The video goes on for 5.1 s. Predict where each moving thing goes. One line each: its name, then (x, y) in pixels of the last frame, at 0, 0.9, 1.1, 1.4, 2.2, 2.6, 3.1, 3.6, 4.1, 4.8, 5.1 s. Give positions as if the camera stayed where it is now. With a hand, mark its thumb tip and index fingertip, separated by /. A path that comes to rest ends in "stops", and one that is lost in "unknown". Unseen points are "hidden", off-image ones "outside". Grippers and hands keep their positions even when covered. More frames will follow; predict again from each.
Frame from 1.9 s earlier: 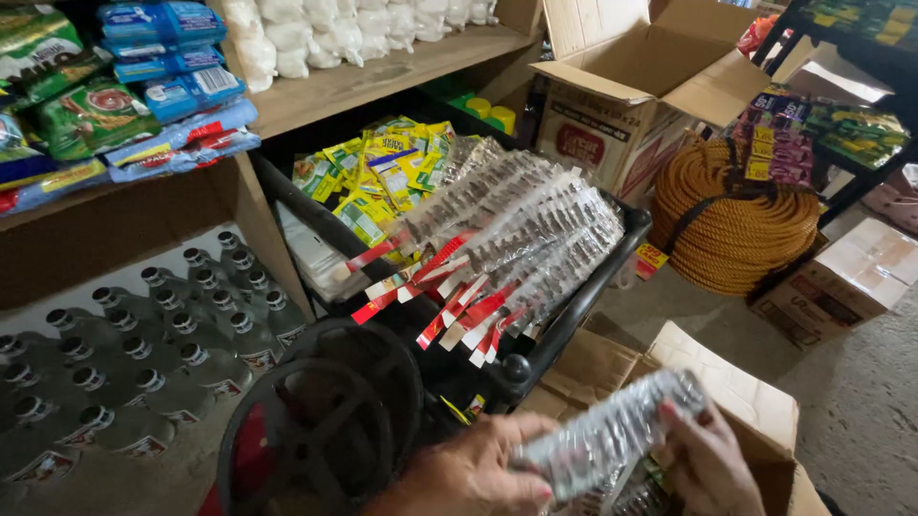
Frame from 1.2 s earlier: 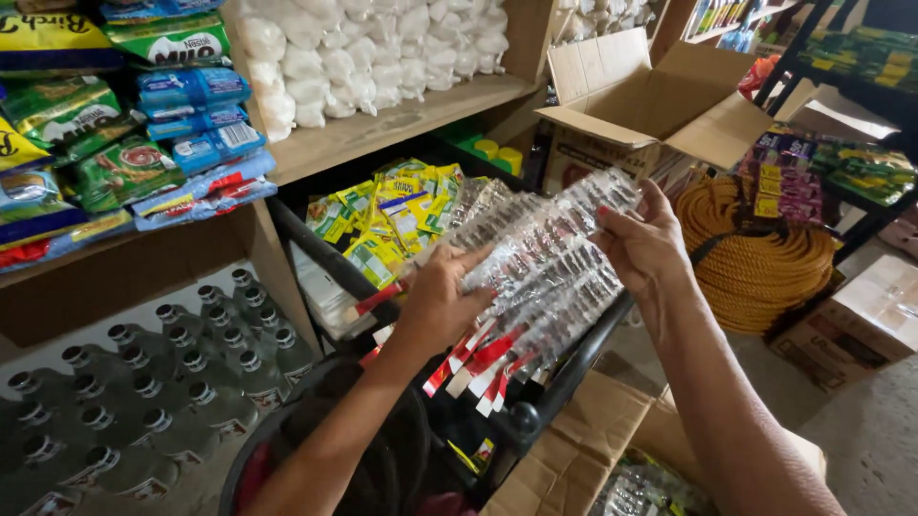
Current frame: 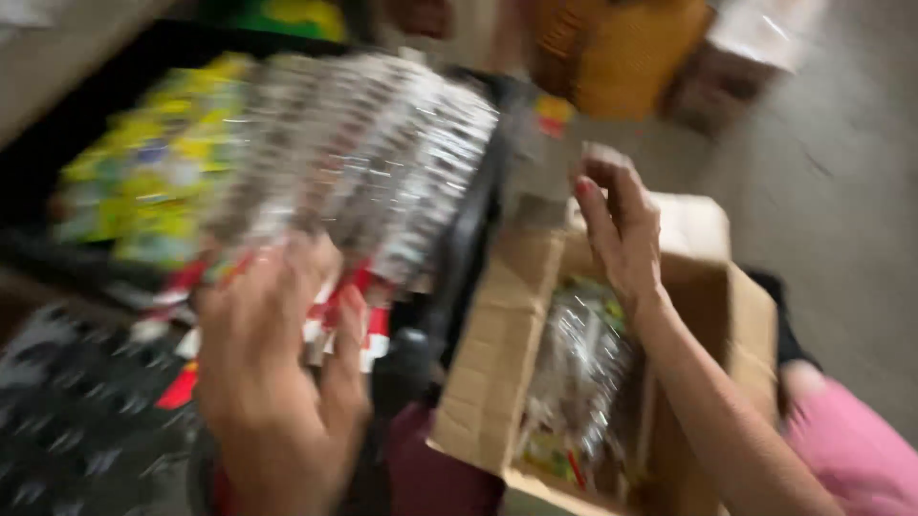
clear strip of spice sachets with red tab: hidden (569, 345) (587, 343) (564, 323) (578, 362) (607, 354) (615, 385) (618, 388) (582, 348) (313, 178) (336, 212)
left hand: (370, 309)/(341, 262) (578, 357)/(583, 338) (590, 358)/(600, 330) (580, 341)/(585, 307) (583, 381)/(586, 340) (611, 402)/(576, 346) (602, 438)/(602, 397) (594, 447)/(597, 414) (526, 479)/(522, 403) (260, 327)/(215, 270) (273, 352)/(215, 308)
right hand: (584, 186)/(582, 167) (592, 366)/(598, 365) (628, 337)/(631, 338) (638, 354)/(616, 395) (620, 365)/(613, 344) (623, 363)/(622, 341) (656, 360)/(655, 332) (674, 347)/(685, 319) (642, 309)/(644, 285) (428, 234)/(421, 148) (599, 335)/(601, 276)

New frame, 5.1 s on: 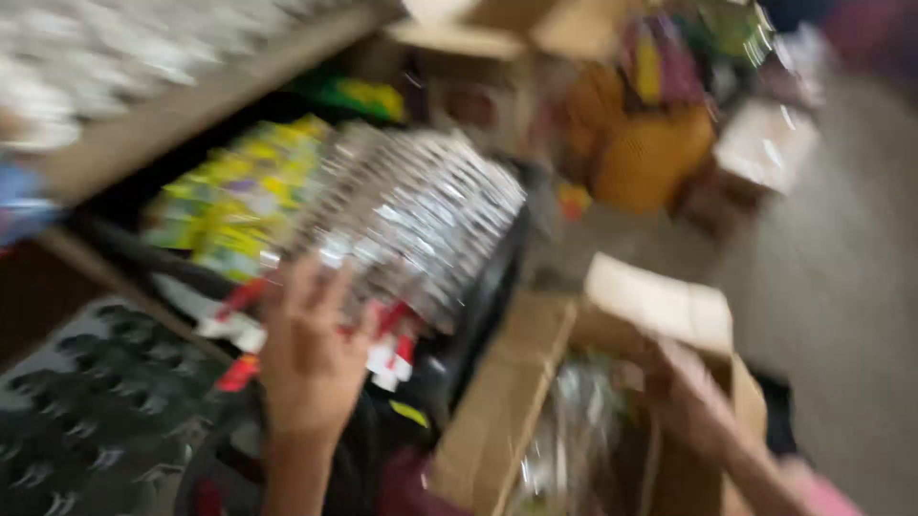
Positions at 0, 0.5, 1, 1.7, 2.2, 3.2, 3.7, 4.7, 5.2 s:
bunch of sachet strips with white backing: hidden hidden (583, 439) (603, 431) (629, 436) (609, 442) (601, 425) (612, 430) (644, 435)
left hand: (372, 309)/(342, 265) (624, 454)/(617, 418) (563, 415)/(562, 402) (599, 494)/(606, 480) (628, 469)/(603, 434) (601, 463)/(598, 425) (601, 462)/(606, 433) (616, 457)/(600, 431) (623, 498)/(611, 473)
right hand: (629, 359)/(633, 309) (740, 466)/(739, 429) outside/(656, 498) (644, 437)/(611, 438) (659, 428)/(623, 411) (636, 446)/(630, 429) (627, 441)/(627, 424) (629, 442)/(625, 422) (652, 438)/(650, 419)

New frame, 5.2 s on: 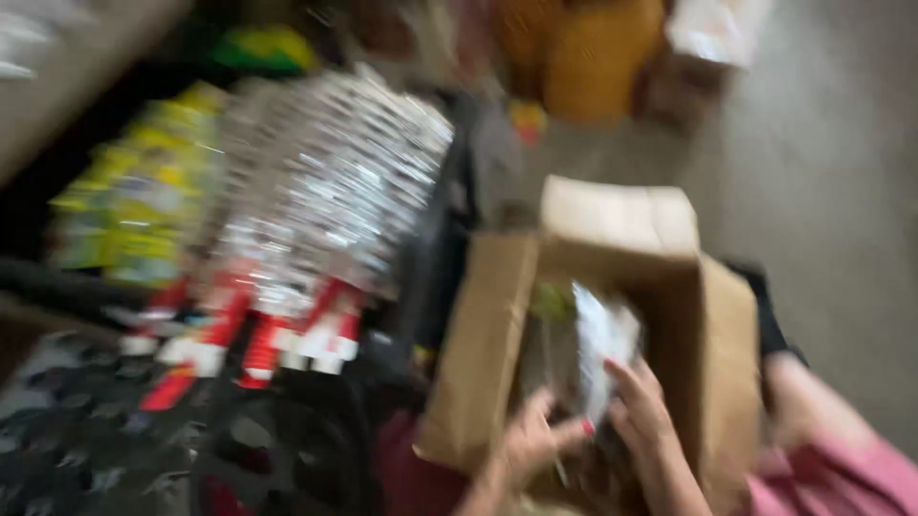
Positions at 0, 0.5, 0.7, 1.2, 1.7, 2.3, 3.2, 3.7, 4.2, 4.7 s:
bunch of sachet strips with white backing: (602, 351) (570, 349) (548, 324) (542, 348) (523, 334) (237, 204) (256, 215) stops
left hand: (584, 418)/(573, 396) (533, 417)/(534, 387) (502, 428)/(498, 373) (497, 426)/(513, 399) (477, 446)/(456, 367) (253, 324)/(213, 281) (315, 350)/(296, 315) (566, 377)/(555, 368) (560, 364)/(568, 366) (573, 370)/(572, 360)

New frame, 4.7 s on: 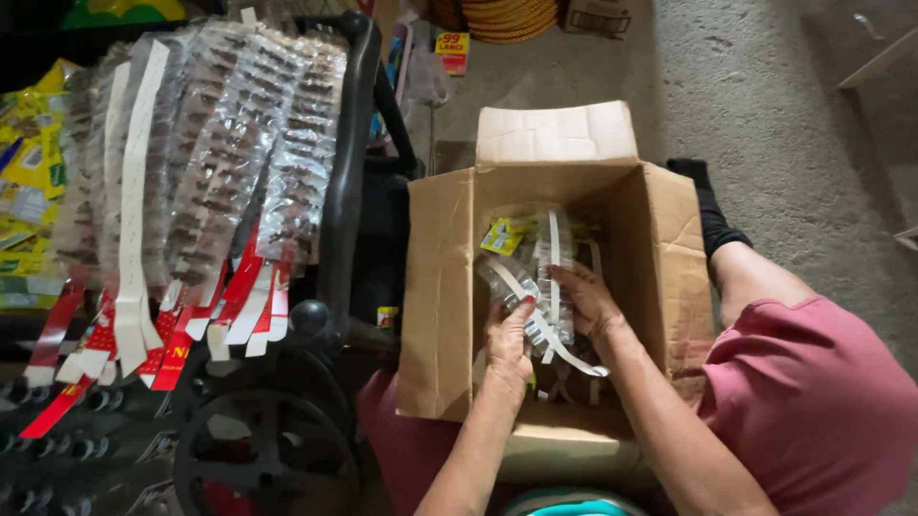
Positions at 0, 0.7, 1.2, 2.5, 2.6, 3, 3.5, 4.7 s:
bunch of clear spice sachet strips: (534, 287) (533, 284) (529, 273) (555, 272) (562, 270) (522, 273) (531, 294) (538, 280)
left hand: (528, 298)/(526, 288) (545, 309)/(514, 284) (542, 315)/(526, 297) (541, 325)/(523, 319) (550, 323)/(532, 308) (521, 312)/(504, 298) (525, 327)/(525, 308) (522, 338)/(498, 286)
right hand: (550, 269)/(544, 265) (543, 275)/(533, 272) (548, 278)/(542, 272) (565, 254)/(550, 246) (567, 254)/(551, 243) (555, 259)/(544, 241) (560, 267)/(546, 271) (555, 247)/(542, 236)

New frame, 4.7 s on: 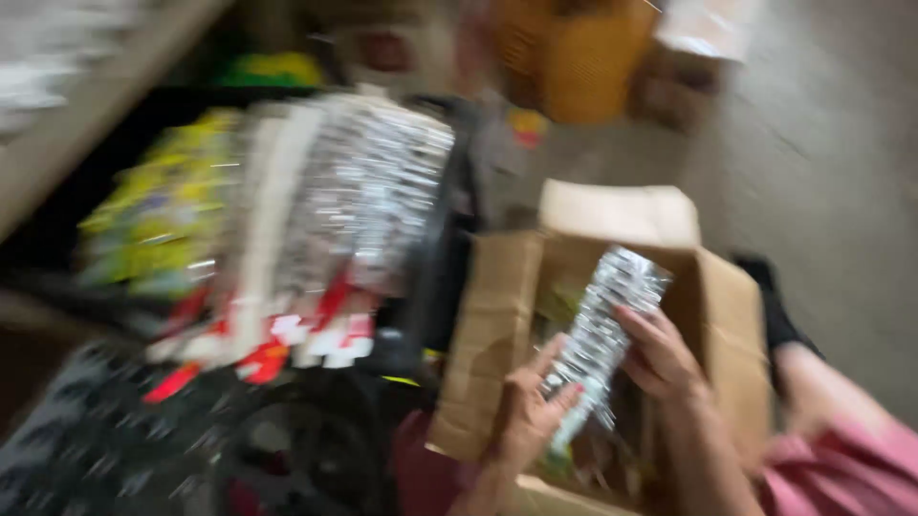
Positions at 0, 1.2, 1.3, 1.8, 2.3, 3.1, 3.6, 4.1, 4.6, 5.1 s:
bunch of clear spice sachet strips: (600, 337) (365, 218) stops
bunch of clear sachet strips with red tab: hidden hidden hidden (583, 373) (586, 375) (604, 370) (596, 358) (619, 369) (627, 360) (617, 365)
left hand: (579, 388)/(561, 334) (343, 282)/(333, 253) (378, 288)/(366, 259) (588, 387)/(563, 373) (572, 401)/(557, 374) (594, 361)/(597, 360) (583, 380)/(584, 372) (602, 363)/(607, 370) (596, 387)/(599, 405) (591, 380)/(599, 397)
right hand: (619, 308)/(607, 297) (485, 201)/(502, 168) (563, 242)/(570, 228) (599, 385)/(611, 397) (598, 387)/(610, 399) (621, 347)/(609, 343) (631, 343)/(619, 333) (643, 340)/(628, 335) (646, 342)/(635, 333) (639, 344)/(633, 332)

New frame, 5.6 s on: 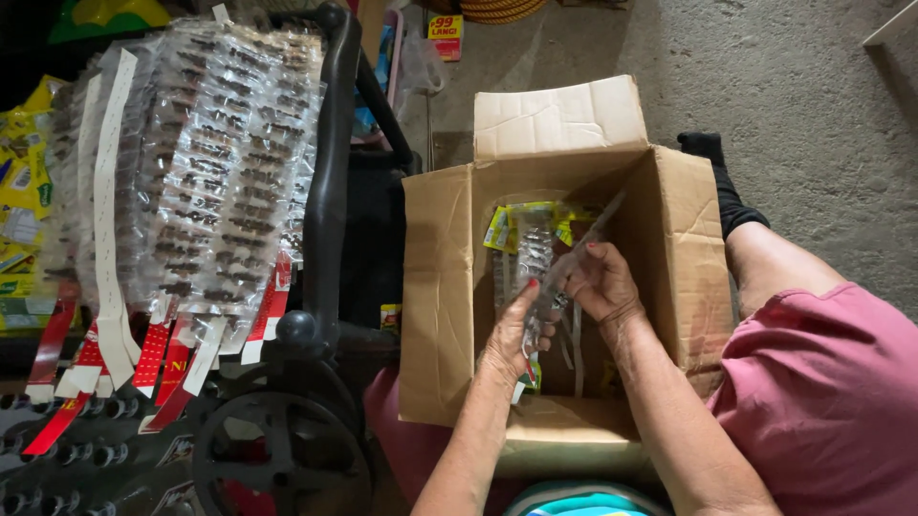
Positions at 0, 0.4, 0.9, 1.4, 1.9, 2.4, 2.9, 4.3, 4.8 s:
bunch of clear sachet strips with red tab: (567, 269) (553, 267) (557, 275) (556, 273) (566, 262) (578, 244) (571, 242) (17, 127) (54, 237)
left hand: (530, 282)/(548, 294) (528, 281)/(557, 294) (551, 296)/(563, 305) (564, 316)/(560, 306) (534, 288)/(557, 299) (541, 287)/(553, 279) (537, 313)/(539, 288) (165, 348)/(75, 331) (249, 362)/(187, 329)
right hand: (592, 246)/(585, 250) (579, 244)/(566, 235) (566, 253)/(563, 239) (562, 257)/(557, 240) (565, 261)/(564, 240) (579, 243)/(582, 198) (596, 231)/(593, 198) (214, 47)/outside (494, 246)/(513, 178)

